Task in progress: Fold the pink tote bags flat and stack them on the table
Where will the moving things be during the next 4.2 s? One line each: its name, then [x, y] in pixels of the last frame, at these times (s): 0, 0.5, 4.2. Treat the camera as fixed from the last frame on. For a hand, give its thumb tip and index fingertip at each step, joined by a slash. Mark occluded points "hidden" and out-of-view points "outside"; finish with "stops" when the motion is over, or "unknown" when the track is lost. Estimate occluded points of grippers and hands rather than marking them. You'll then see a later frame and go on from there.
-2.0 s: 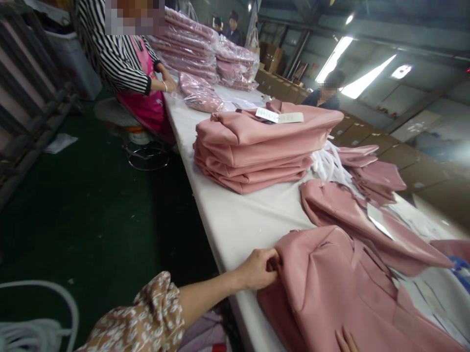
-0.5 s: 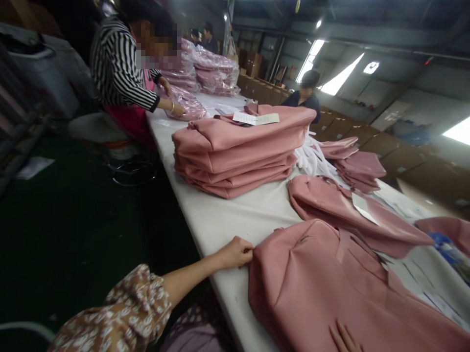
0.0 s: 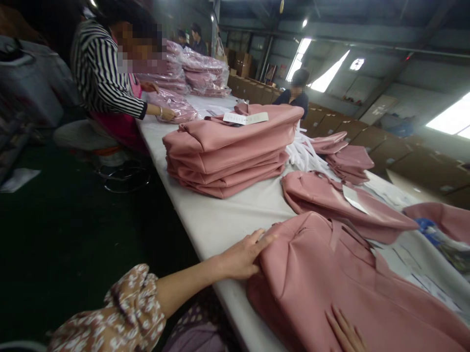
pink tote bag: [342, 288] [348, 298] [332, 291]
left hand: [258, 274]/[279, 236] [256, 260]/[257, 252] unknown

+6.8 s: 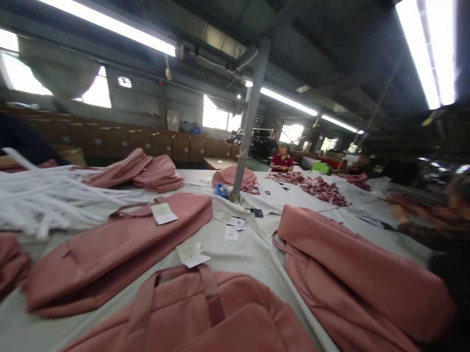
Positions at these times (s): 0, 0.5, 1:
pink tote bag: [198, 318] outside outside

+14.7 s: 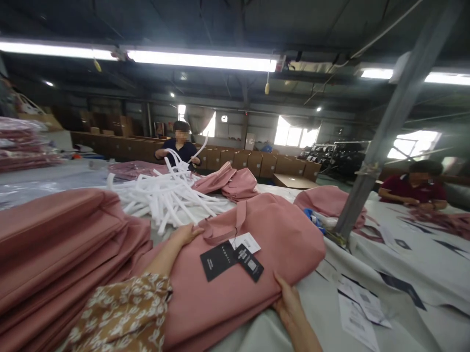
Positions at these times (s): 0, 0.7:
pink tote bag: [231, 264] [214, 258]
left hand: [204, 231]/[195, 233] [200, 325]/[209, 280]
right hand: [275, 272]/[277, 269] [276, 251]/[283, 263]

